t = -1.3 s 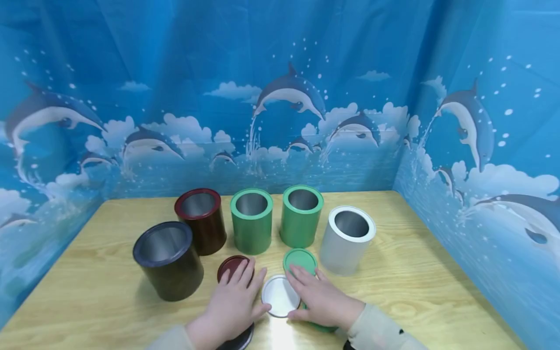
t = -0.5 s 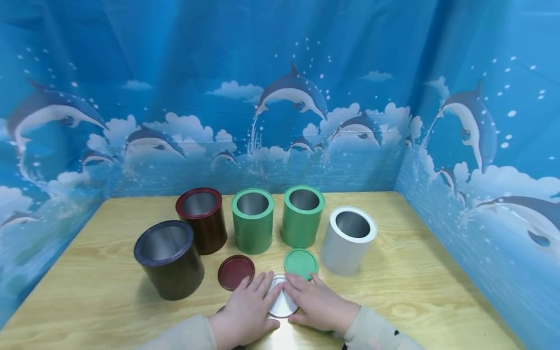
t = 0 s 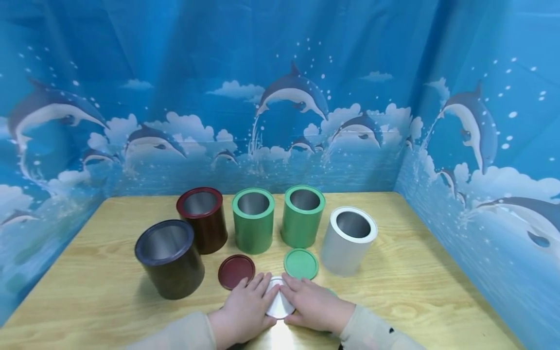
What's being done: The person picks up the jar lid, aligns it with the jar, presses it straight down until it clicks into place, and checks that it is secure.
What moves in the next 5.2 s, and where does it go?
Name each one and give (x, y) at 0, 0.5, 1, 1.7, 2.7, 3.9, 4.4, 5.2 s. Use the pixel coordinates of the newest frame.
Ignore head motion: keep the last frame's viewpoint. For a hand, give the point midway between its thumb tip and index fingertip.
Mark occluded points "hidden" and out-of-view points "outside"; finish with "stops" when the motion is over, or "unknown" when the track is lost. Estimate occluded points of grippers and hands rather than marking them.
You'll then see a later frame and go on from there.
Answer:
white round lid: (279, 297) (278, 298) (279, 295) (279, 285) (282, 281) (291, 267) (303, 257) (319, 239)
left hand: (277, 305) (277, 306) (277, 305) (274, 292) (278, 288) (285, 276) (299, 264) (313, 247)
right hand: (281, 303) (280, 303) (281, 300) (282, 291) (285, 286) (295, 275) (309, 264) (323, 247)

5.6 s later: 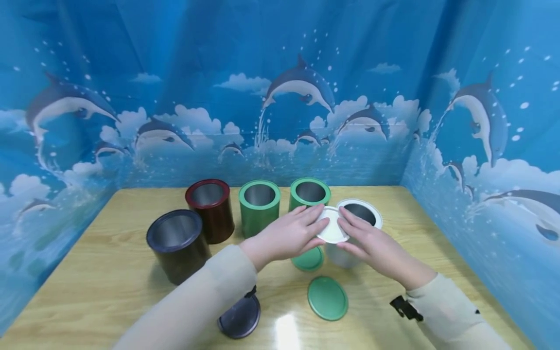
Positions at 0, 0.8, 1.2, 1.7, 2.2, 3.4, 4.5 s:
white round lid: (333, 225) (349, 223) (355, 222) (358, 219) stops
left hand: (326, 233) (344, 230) (349, 228) (352, 227) (354, 237) stops
right hand: (337, 234) (354, 231) (359, 231) (362, 228) (365, 225) (363, 234) (363, 235)

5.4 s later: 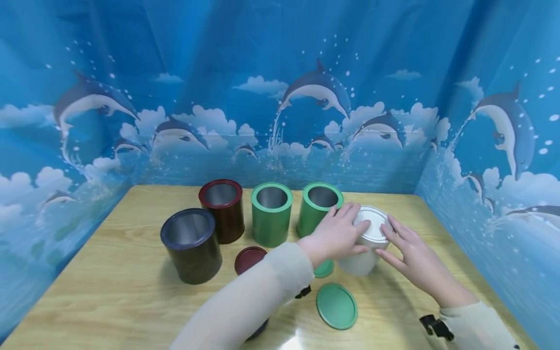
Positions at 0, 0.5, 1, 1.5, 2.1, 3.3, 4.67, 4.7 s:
left hand: (370, 237) (371, 236) (373, 238) (374, 238) (376, 237) (371, 248) (377, 237) (376, 237)

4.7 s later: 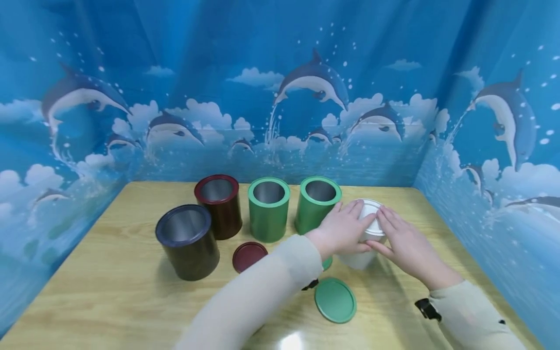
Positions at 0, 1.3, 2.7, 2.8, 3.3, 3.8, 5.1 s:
green round lid: (335, 300) (335, 300) (337, 300) (337, 300) (338, 299) (336, 287) (327, 237)
left hand: (375, 231) (357, 253) (332, 305) (332, 306) (332, 305) (329, 293) (321, 245)
right hand: (371, 229) (370, 241) (337, 305) (337, 304) (338, 303) (338, 292) (333, 244)

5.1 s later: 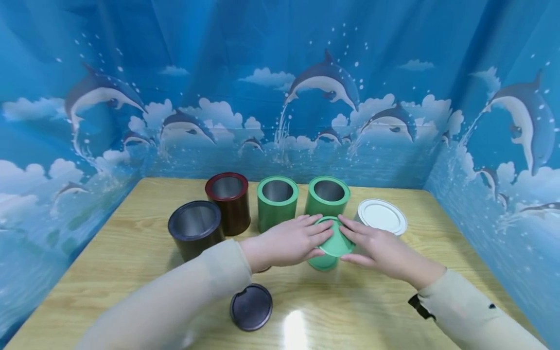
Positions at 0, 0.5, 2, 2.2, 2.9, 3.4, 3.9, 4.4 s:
green round lid: (335, 236) (339, 221) (331, 202) (332, 199) (330, 193) (329, 190) (328, 190) (327, 200)
green metal jar: (327, 202) (327, 202) (327, 202) (327, 202) (327, 202) (327, 202) (330, 207) (330, 217)
left hand: (329, 245) (331, 230) (328, 208) (328, 207) (328, 216) unknown
right hand: (340, 244) (344, 229) (334, 209) (336, 208) (335, 202) (335, 200) (333, 203) (334, 206)

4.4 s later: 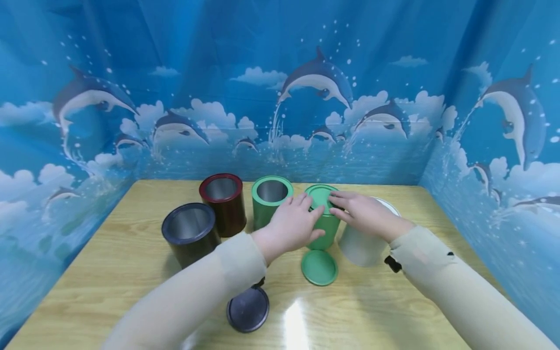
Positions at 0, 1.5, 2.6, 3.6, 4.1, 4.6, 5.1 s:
right hand: (328, 205) (328, 204) (328, 204) (326, 226) (327, 227) (329, 219) (329, 220)

